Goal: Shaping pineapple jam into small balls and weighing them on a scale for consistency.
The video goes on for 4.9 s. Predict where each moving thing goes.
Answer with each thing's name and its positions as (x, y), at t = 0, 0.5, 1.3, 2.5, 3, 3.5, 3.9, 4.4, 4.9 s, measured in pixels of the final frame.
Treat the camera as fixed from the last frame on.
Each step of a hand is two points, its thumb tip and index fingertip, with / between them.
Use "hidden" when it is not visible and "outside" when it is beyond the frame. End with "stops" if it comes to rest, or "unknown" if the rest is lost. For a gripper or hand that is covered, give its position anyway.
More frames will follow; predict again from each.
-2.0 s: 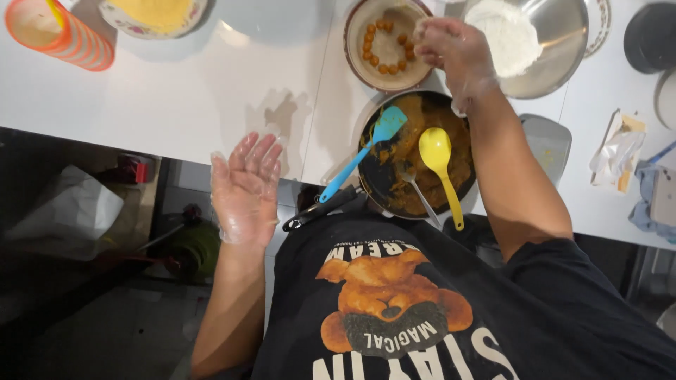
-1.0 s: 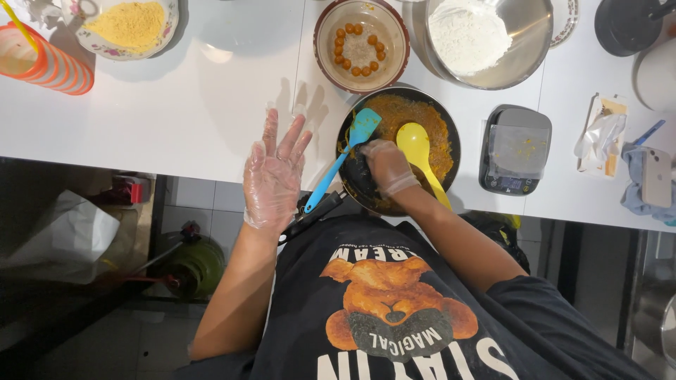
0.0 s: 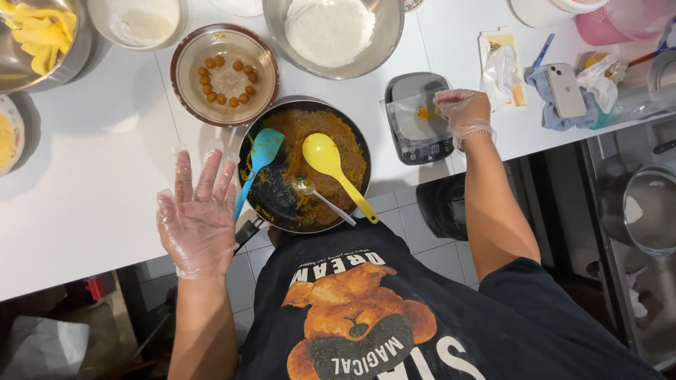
black frying pan with jam: (304, 166) (304, 166) (304, 166) (304, 166) (304, 166) (310, 165) (310, 162) (314, 146) (314, 142)
left hand: (158, 195)/(185, 152) (179, 182)/(203, 143) (111, 237)/(141, 189) (115, 228)/(142, 184) (132, 215)/(161, 173) (213, 249)/(186, 234) (238, 249)/(206, 249) (250, 246)/(217, 242) (237, 254)/(218, 248)
right hand: (436, 106)/(434, 97) (456, 130)/(461, 115) (276, 186)/(265, 172) (367, 122)/(365, 111) (430, 110)/(432, 100) (483, 103)/(480, 100) (476, 112)/(476, 103) (409, 120)/(411, 115) (272, 193)/(262, 186)

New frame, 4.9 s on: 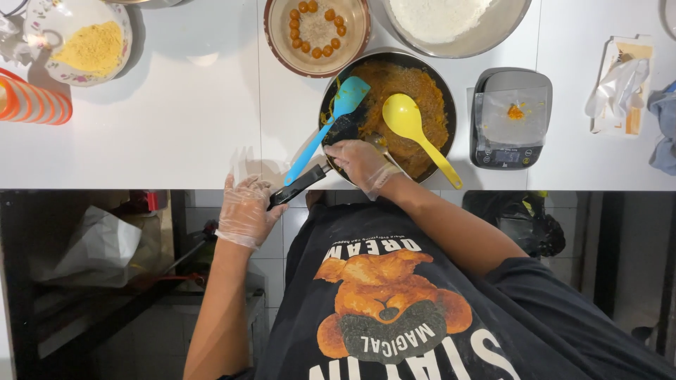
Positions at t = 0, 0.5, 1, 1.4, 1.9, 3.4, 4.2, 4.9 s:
pineapple jam ball: (514, 112) (514, 112) (514, 112) (514, 112) (514, 112) (526, 113) (563, 111) hidden
left hand: (287, 208)/(270, 197) (289, 209)/(274, 199) (283, 212)/(261, 190) (282, 196)/(260, 177) (281, 194)/(259, 174) (389, 180)/(377, 143) (447, 173)/(440, 143) (375, 139)/(441, 115)
right hand: (332, 159)/(325, 150) (332, 168)/(331, 164) (443, 129)/(441, 124) (523, 116)/(531, 106) (526, 121)/(531, 103) (524, 120)/(519, 110) (563, 104)/(556, 99) (381, 236)/(365, 166)

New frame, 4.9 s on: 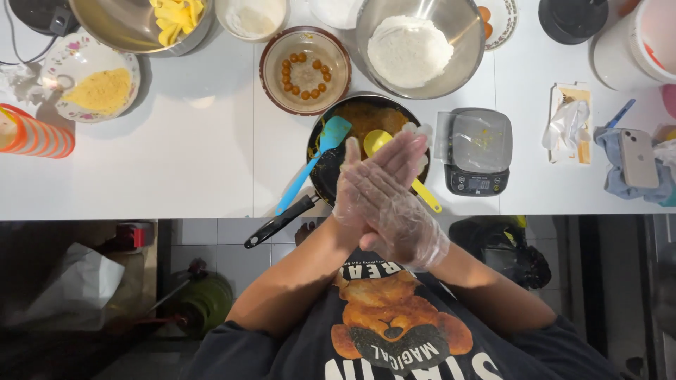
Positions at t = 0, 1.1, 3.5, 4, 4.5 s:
left hand: (355, 154)/(411, 135) (359, 140)/(388, 131) (350, 132)/(344, 125) (326, 167)/(351, 115) (364, 167)/(351, 137)
right hand: (363, 245)/(347, 181) (384, 176)/(385, 148) (359, 182)/(341, 133) (391, 185)/(387, 144) (413, 189)/(428, 139)

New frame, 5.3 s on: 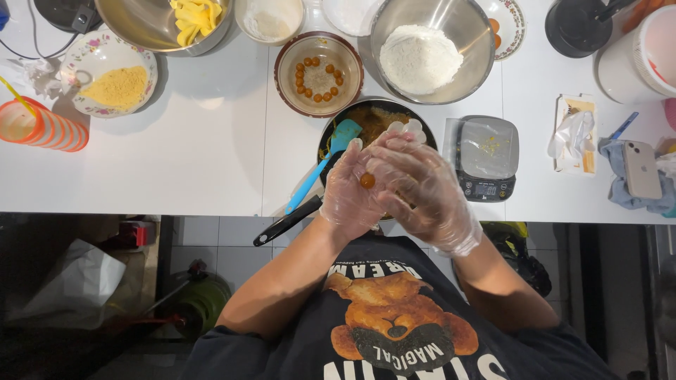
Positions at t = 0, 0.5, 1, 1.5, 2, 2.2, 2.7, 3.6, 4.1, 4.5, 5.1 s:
lump of pineapple jam: hidden hidden hidden hidden hidden hidden hidden (341, 188) (378, 178) (386, 176) (394, 177)
left hand: (351, 140)/(394, 129) (341, 160)/(342, 130) (154, 237)/(163, 200) (127, 245)/(144, 213) (233, 214)/(231, 182) (259, 214)/(262, 192) (277, 236)/(270, 230) (275, 203)/(263, 190) (387, 183)/(386, 168) (387, 175)/(383, 168) (385, 177)/(384, 172)
right hand: (385, 195)/(377, 168) (368, 156)/(346, 160) (357, 64)/(344, 62) (341, 54)/(337, 63) (369, 177)/(362, 168) (376, 205)/(373, 198) (366, 198)/(369, 192) (369, 187)/(365, 178) (378, 185)/(379, 172) (380, 178)/(381, 173) (397, 176)/(397, 168)

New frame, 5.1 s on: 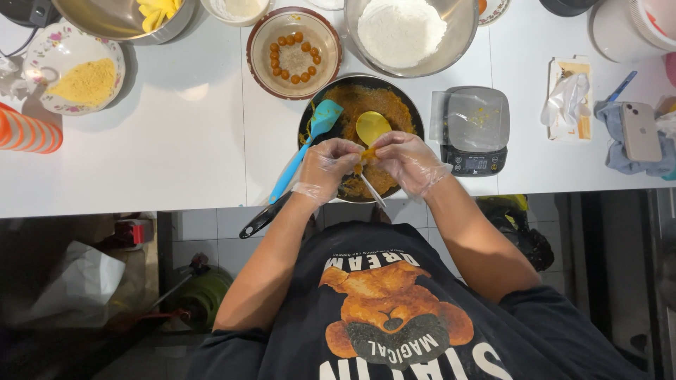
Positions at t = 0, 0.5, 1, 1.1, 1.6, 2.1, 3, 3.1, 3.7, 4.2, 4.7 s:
lump of pineapple jam: (369, 154) (427, 134) (489, 116) (487, 114) (484, 104) stops
small pinch of pineapple jam: hidden hidden hidden hidden hidden (339, 187) (355, 171) (356, 169) (355, 172) (342, 165) (334, 166)
left hand: (364, 156)/(363, 150) (351, 158)/(348, 159) (346, 167)/(349, 162) (344, 168)/(347, 161) (340, 168)/(347, 164) (342, 187)/(325, 176) (348, 171)/(350, 170) (349, 170)/(351, 169) (360, 175)/(360, 172) (339, 171)/(338, 168) (330, 170)/(328, 173)
right hand: (377, 154)/(377, 145) (440, 135)/(435, 129) (495, 115)/(491, 110) (494, 115)/(492, 107) (517, 107)/(514, 104) (524, 117)/(522, 114) (359, 183)/(353, 153) (352, 178)/(347, 157) (356, 177)/(354, 171) (481, 112)/(479, 104) (496, 107)/(492, 92)

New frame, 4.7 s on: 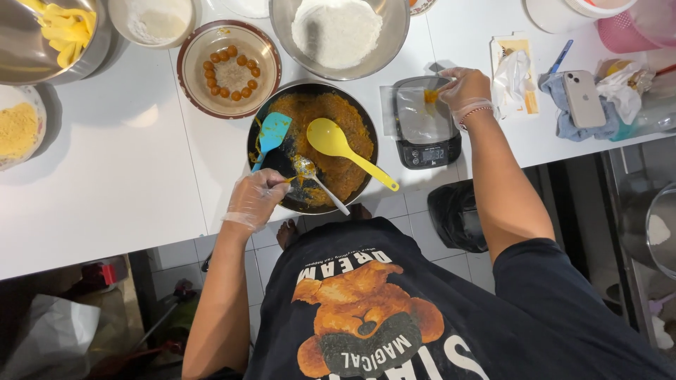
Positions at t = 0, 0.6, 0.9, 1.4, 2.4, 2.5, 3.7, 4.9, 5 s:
small pinch of pineapple jam: (289, 180) (290, 181) (292, 183) (307, 171) hidden hidden hidden (287, 185) (286, 184)
left hand: (285, 186)/(285, 188) (286, 185)/(289, 184) (286, 185)/(292, 179) (305, 175)/(302, 166) (317, 188)/(311, 168) (316, 188)/(313, 170) (319, 177)/(322, 177) (284, 177)/(284, 178) (284, 177)/(284, 178)
right hand: (446, 94)/(439, 79) (472, 78)/(475, 54) (480, 88)/(482, 65) (361, 172)/(359, 140) (306, 193)/(302, 181) (306, 193)/(302, 181) (336, 161)/(333, 163) (442, 94)/(436, 91) (445, 94)/(438, 90)

